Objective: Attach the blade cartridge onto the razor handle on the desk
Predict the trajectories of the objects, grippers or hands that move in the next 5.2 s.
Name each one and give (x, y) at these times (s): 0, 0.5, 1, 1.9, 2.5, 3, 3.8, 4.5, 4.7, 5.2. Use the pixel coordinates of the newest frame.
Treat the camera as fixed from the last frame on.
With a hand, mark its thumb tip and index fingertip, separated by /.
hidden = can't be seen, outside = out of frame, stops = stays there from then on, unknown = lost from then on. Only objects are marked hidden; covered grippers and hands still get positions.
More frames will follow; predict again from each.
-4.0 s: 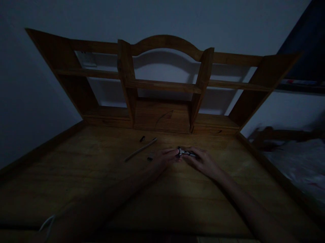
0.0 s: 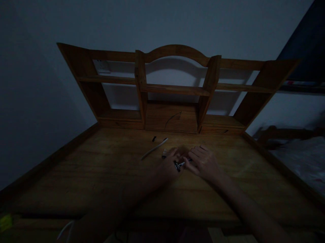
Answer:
black and silver razor: (183, 163) (187, 160) (191, 158) (195, 156) (202, 149) (218, 142) (211, 145) (207, 146) (203, 141) (206, 141)
left hand: (184, 164)/(187, 158) (187, 163)/(190, 159) (187, 165)/(192, 160) (186, 167)/(191, 164) (188, 165)/(196, 160) (190, 171)/(197, 166) (179, 160)/(192, 156) (166, 140)/(169, 139) (165, 139)/(166, 138) (178, 149)/(177, 153)
right hand: (185, 159)/(189, 160) (190, 156)/(192, 157) (194, 153)/(196, 155) (199, 150)/(201, 153) (208, 142)/(209, 149) (222, 135)/(219, 146) (208, 139)/(209, 150) (204, 141)/(206, 152) (207, 137)/(202, 143) (213, 134)/(209, 150)

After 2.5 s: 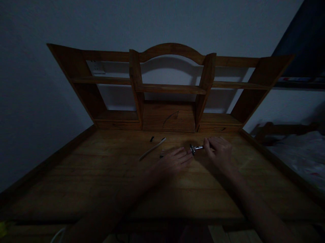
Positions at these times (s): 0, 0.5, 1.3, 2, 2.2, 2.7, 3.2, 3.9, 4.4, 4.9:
black and silver razor: (200, 148) (215, 140) (208, 143) (204, 145) (200, 140) (204, 140) (204, 141) (204, 138) (205, 138) hidden
left hand: (186, 165)/(194, 159) (187, 170)/(195, 166) (177, 160)/(190, 155) (163, 140)/(166, 139) (163, 139)/(164, 138) (175, 148)/(175, 152) (175, 148)/(175, 152) (168, 160)/(170, 148) (158, 141)/(153, 142) (162, 143)/(160, 143)
right hand: (205, 141)/(206, 148) (219, 133)/(216, 144) (206, 137)/(206, 149) (202, 140)/(204, 151) (204, 135)/(199, 142) (210, 132)/(206, 148) (209, 133)/(208, 150) (208, 133)/(206, 149) (208, 131)/(207, 146) unknown

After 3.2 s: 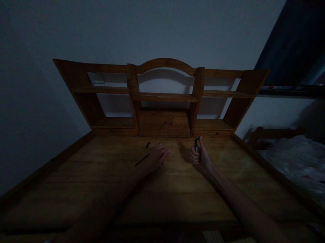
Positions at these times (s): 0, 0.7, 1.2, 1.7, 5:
white toothbrush: (148, 155) (148, 155) (148, 155) (148, 155) (159, 150)
left hand: (169, 153)/(169, 157) (163, 165)/(165, 153) (154, 146)/(148, 148) (157, 148)/(155, 149) (166, 157)/(161, 156)

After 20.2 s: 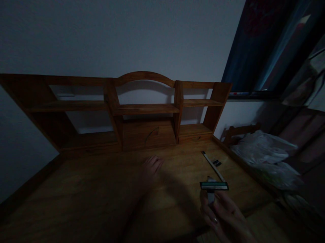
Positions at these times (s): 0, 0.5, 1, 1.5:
black and silver razor: (212, 194) (212, 195) (213, 194) (208, 174)
right hand: (215, 201)/(208, 189) (214, 205)/(206, 192) (215, 207)/(209, 194) (211, 182)/(207, 172)

